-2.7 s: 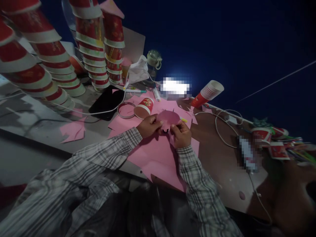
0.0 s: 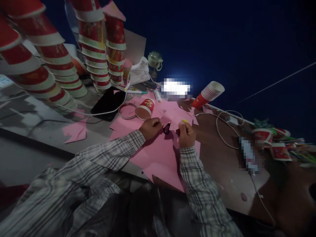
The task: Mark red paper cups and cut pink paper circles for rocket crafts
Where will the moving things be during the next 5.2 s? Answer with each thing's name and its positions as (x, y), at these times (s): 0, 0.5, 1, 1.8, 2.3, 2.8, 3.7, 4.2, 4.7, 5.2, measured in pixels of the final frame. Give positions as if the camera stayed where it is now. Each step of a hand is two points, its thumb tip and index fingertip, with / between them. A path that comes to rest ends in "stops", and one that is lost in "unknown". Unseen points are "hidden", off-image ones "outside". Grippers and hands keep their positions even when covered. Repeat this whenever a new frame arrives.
pink paper circle: (170, 128) (163, 130) stops
white marker pen: (158, 95) (158, 95) (155, 94) (173, 125) (178, 128) (179, 128) (187, 124) (192, 122) (185, 126) (174, 129)
clear marker cap: hidden hidden hidden (165, 127) (169, 131) (169, 132) hidden hidden hidden hidden
right hand: (180, 121)/(179, 130) (195, 103)/(194, 105) (154, 98)/(155, 94) (173, 125)/(171, 123) (182, 123)/(174, 126) (185, 123)/(177, 127) unknown

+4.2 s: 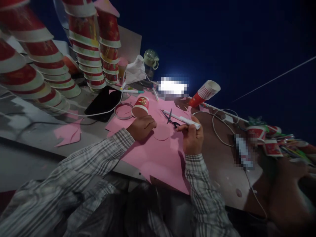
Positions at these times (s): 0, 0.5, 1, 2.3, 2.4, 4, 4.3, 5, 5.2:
white marker pen: (189, 122) (182, 125) (171, 128) (168, 133) (168, 133) (174, 133) (173, 133) (170, 133) (168, 135)
left hand: (155, 123)/(154, 129) (156, 133)/(158, 135) (155, 134)/(154, 136) (156, 135)/(156, 136) (156, 134)/(156, 137) (157, 136)/(157, 137) (157, 135)/(157, 136) (163, 139)/(162, 128) (163, 136)/(162, 132)
right hand: (193, 124)/(190, 118) (178, 127)/(180, 120) (168, 133)/(167, 124) (168, 133)/(166, 132) (167, 133)/(165, 133) (166, 136)/(166, 136) unknown

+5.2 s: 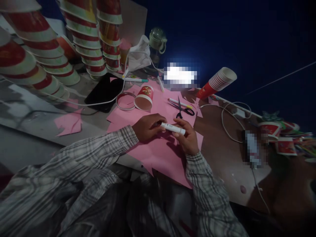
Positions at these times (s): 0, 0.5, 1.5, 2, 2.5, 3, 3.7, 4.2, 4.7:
white marker pen: (173, 128) (168, 128) (165, 124) (166, 130) (166, 127) (165, 125) (175, 122) (181, 126) (182, 127)
left hand: (167, 129)/(166, 125) (167, 132)/(166, 125) (169, 129)/(164, 124) (170, 134)/(166, 130) (170, 132)/(165, 127) (170, 129)/(165, 127) (168, 128)/(166, 124) (159, 127)/(161, 129) (159, 125)/(160, 125)
right hand: (172, 133)/(173, 121) (170, 131)/(171, 125) (170, 131)/(168, 130) (172, 132)/(164, 141) (169, 127)/(164, 140) (170, 125)/(164, 136) (179, 126)/(177, 118) (182, 125)/(180, 124) (183, 125)/(180, 125)

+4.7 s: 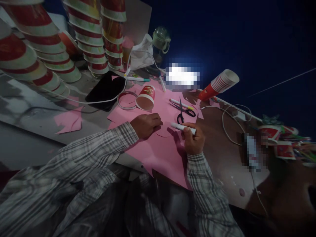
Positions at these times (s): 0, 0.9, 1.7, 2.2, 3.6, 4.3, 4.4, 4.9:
white marker pen: (183, 128) (177, 129) (183, 128) (182, 128) (179, 127) (186, 126) (178, 126) (176, 128)
left hand: (161, 126)/(161, 126) (159, 132)/(162, 127) stops
right hand: (185, 126)/(181, 126) (175, 128)/(175, 127) (181, 126)/(179, 127) (181, 126)/(180, 127) (180, 125)/(180, 126) (183, 123)/(181, 126) (181, 124)/(180, 126) (176, 126)/(176, 129)

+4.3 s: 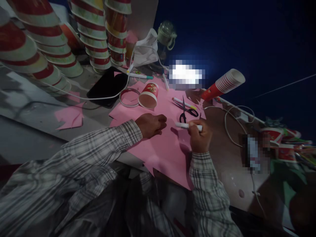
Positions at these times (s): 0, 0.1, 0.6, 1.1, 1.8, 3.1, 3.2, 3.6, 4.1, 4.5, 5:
white marker pen: (189, 126) (180, 125) (177, 128) (180, 132) (179, 129) (191, 123) (179, 126) (194, 117) (192, 117) (187, 118) (180, 122)
left hand: (161, 131)/(162, 127) (161, 130)/(162, 127) (161, 132)/(164, 123) (161, 132)/(164, 124) (160, 132)/(163, 124) (161, 132)/(163, 124) (160, 132)/(163, 124) (160, 130)/(162, 126) (162, 126)/(162, 121) (162, 121)/(167, 115) (165, 116)/(166, 112)
right hand: (185, 123)/(183, 126) (183, 123)/(182, 125) (177, 125)/(178, 128) (181, 125)/(180, 128) (180, 125)/(180, 128) (189, 121)/(187, 124) (182, 123)/(182, 126) (195, 119)/(194, 114) (188, 120)/(188, 112) (189, 123)/(193, 113) (183, 128)/(182, 121)

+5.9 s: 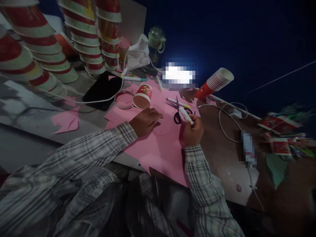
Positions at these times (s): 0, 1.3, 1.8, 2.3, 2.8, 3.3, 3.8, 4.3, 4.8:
pink paper circle: (162, 126) (162, 126) (162, 126) (162, 126) (162, 126) (162, 126) (162, 126) (170, 118) (167, 117)
left hand: (157, 120)/(162, 119) (157, 136)/(157, 118) (157, 135)/(156, 120) (158, 135)/(156, 121) (157, 136)/(158, 120) (158, 136)/(157, 118) (157, 135)/(158, 119) (160, 120)/(161, 113) (158, 115)/(157, 114)
right hand: (186, 120)/(187, 116) (182, 122)/(183, 114) (190, 119)/(191, 114) (182, 118)/(186, 113) (184, 117)/(184, 113) (168, 125)/(169, 123) (171, 125)/(170, 127) (178, 119)/(181, 121) (174, 120)/(177, 122)

